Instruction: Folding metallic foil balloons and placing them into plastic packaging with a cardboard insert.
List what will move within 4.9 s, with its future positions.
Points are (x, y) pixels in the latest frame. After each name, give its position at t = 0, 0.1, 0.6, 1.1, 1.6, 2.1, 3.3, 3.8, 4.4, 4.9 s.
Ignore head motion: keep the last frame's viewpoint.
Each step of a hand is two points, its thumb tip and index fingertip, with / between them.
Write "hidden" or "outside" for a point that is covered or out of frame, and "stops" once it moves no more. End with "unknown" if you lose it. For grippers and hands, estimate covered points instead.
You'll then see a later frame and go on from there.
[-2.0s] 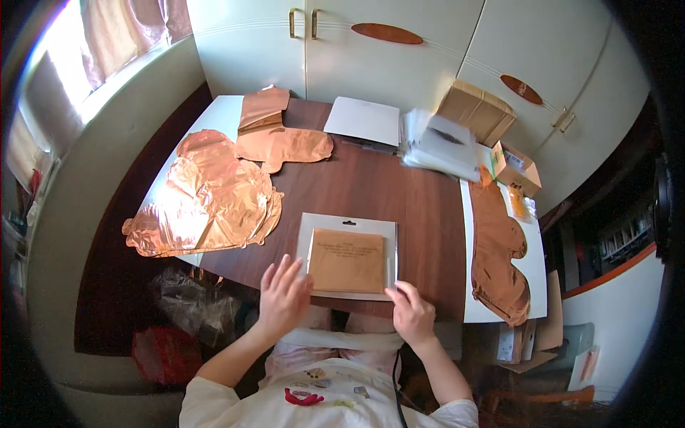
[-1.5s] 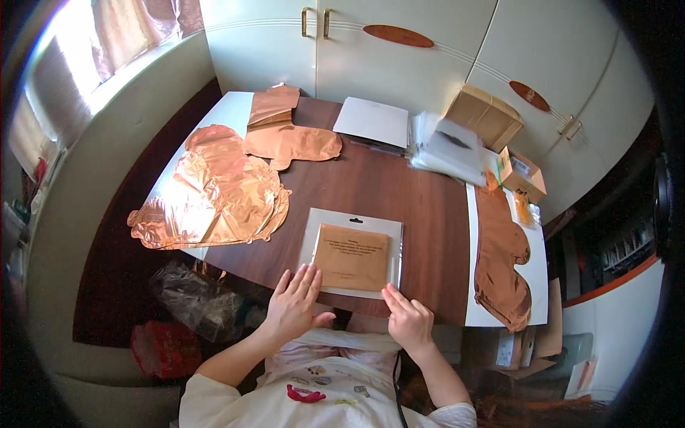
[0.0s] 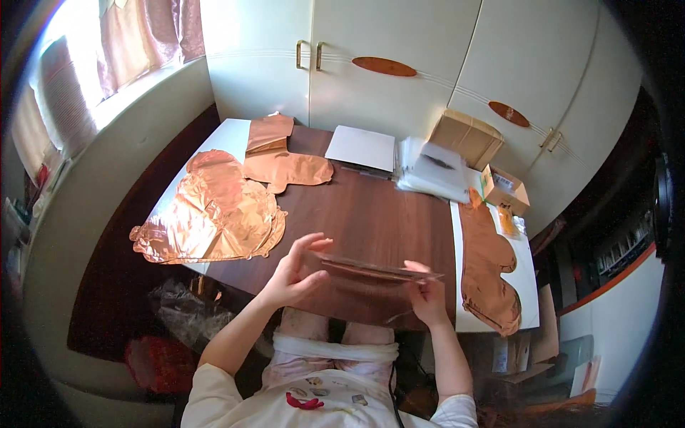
plastic package with folded balloon and card insert: (372, 270) (368, 277) (390, 313) (524, 339) (520, 360) hidden hidden hidden hidden hidden
copper foil letter A balloon: (212, 214) (212, 214) (212, 214) (212, 214) (212, 214) (212, 214) (215, 211) (243, 232) (332, 219) (354, 246)
left hand: (325, 271)/(322, 236) (325, 276)/(322, 242) (353, 308)/(356, 304) (376, 327)/(392, 313) (351, 318)/(363, 315) (363, 349)/(366, 344) (247, 256)/(241, 245) (283, 288)/(286, 267) (341, 290)/(338, 258) (339, 278)/(340, 249)
right hand: (402, 281)/(405, 268) (398, 285)/(400, 269) (423, 325)/(422, 328) (530, 378)/(532, 374) (543, 357)/(543, 360) (396, 334)/(375, 344) (343, 279)/(326, 276) (308, 284)/(305, 261) (364, 273)/(372, 244) (427, 272)/(433, 248)

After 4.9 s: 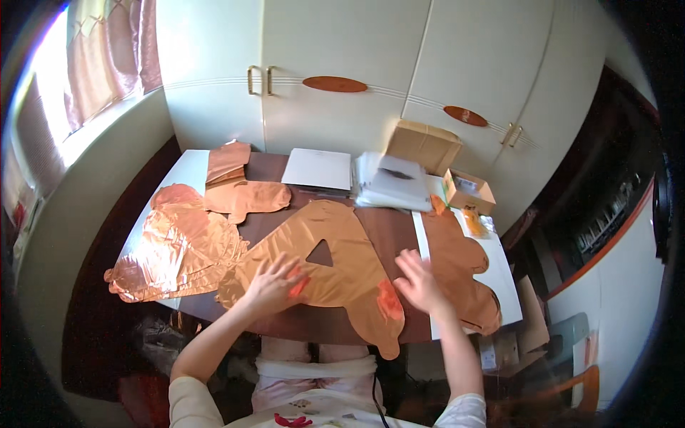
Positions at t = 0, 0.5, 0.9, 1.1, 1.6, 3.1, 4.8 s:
copper foil letter A balloon: (319, 267) (327, 265) (273, 282) stops
copper foil letter B balloon: (462, 267) (459, 266) (462, 268) (465, 269) (463, 268) (548, 261) (355, 279)
left hand: (307, 301)/(305, 273) (345, 303)/(346, 274) (434, 299)/(443, 282) (434, 301)/(444, 286) (431, 298)/(435, 283) (429, 301)/(439, 290) (323, 224)/(314, 226)
right hand: (395, 284)/(399, 260) (447, 287)/(445, 275) (449, 286)/(449, 284) (450, 287)/(450, 283) (443, 302)/(444, 298) (577, 244)/(573, 243) (313, 323)/(313, 323)

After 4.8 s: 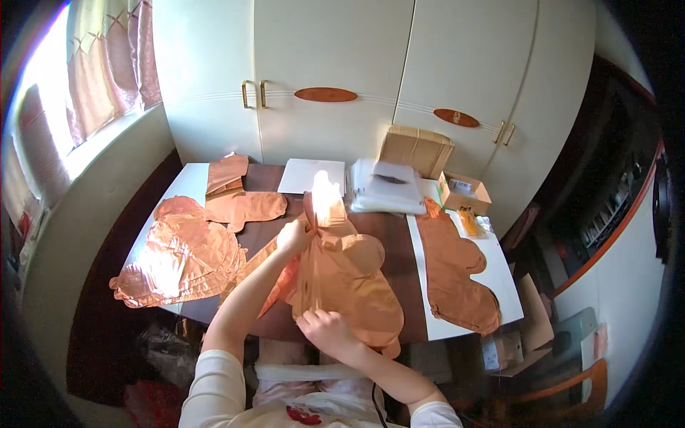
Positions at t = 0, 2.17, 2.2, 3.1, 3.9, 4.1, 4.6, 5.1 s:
copper foil letter B balloon: (345, 280) (318, 290) (315, 290) (312, 268) stops
left hand: (317, 230)/(309, 232) (306, 281)/(303, 254) (307, 281)/(303, 255) (221, 228)/(223, 217) (213, 223)/(211, 217) (215, 224)/(214, 216) (214, 224)/(211, 215) (227, 225)/(225, 217)
right hand: (308, 325)/(308, 325) (310, 225)/(311, 211) (310, 225)/(312, 212) (261, 222)/(262, 209) (227, 216)/(231, 214) (229, 217)/(228, 216) (228, 218)/(232, 219) (233, 206)/(239, 203)

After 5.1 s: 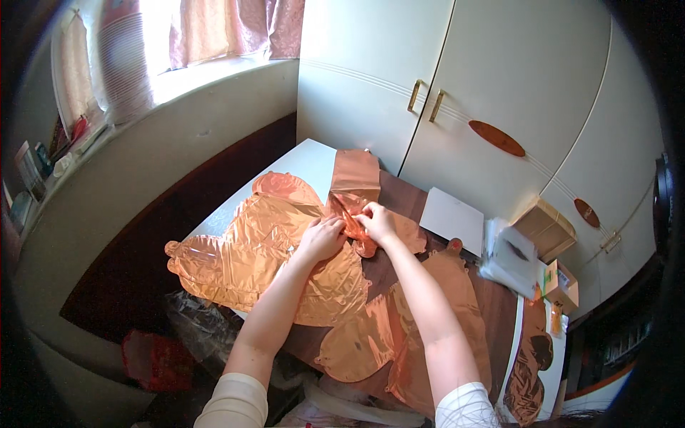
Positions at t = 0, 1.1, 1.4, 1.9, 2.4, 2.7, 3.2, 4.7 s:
copper foil balloon with long narrow arms: (358, 214) (521, 121) (515, 162) (432, 312) (432, 325) stops
left hand: (340, 234)/(340, 223) (350, 217)/(338, 206) (399, 240)/(388, 221) (412, 290)/(410, 270) (425, 289)/(429, 264) (418, 294)/(421, 269) (411, 297)/(411, 271) (409, 337)/(424, 300)
right hand: (354, 214)/(361, 213) (543, 84)/(537, 77) (555, 138)/(551, 129) (426, 375)/(430, 365) (404, 388)/(414, 379) (454, 349)/(458, 330) (456, 331)/(458, 317) unknown

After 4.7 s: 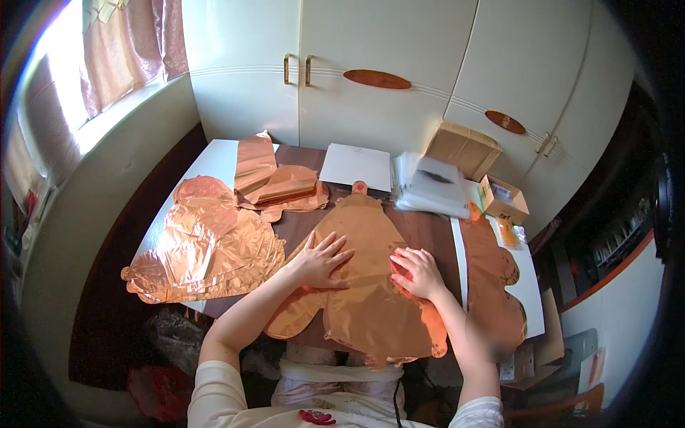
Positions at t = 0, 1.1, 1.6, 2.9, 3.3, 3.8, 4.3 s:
left hand: (347, 286)/(351, 248) (360, 293)/(371, 255) (361, 293)/(368, 252) (346, 291)/(357, 255) (369, 281)/(376, 268) (375, 275)/(382, 254) (368, 288)/(379, 263)

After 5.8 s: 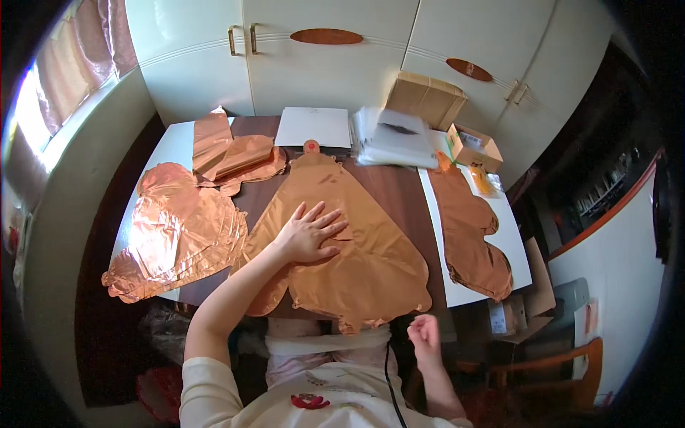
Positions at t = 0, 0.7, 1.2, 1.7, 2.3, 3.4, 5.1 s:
copper foil balloon with long narrow arms: (340, 244) (340, 244) (339, 244) (338, 246) (336, 245) (326, 244) (339, 253)
left hand: (336, 250)/(345, 221) (336, 255)/(343, 221) (336, 255)/(343, 220) (336, 257)/(343, 220) (336, 248)/(338, 216) (293, 233)/(291, 224) (327, 276)/(339, 229)
right hand: (406, 327)/(413, 316) (385, 318)/(381, 321) (398, 313)/(391, 315) (372, 310)/(381, 308) (354, 270)/(356, 251) (351, 230)/(346, 219) (395, 325)/(389, 324)

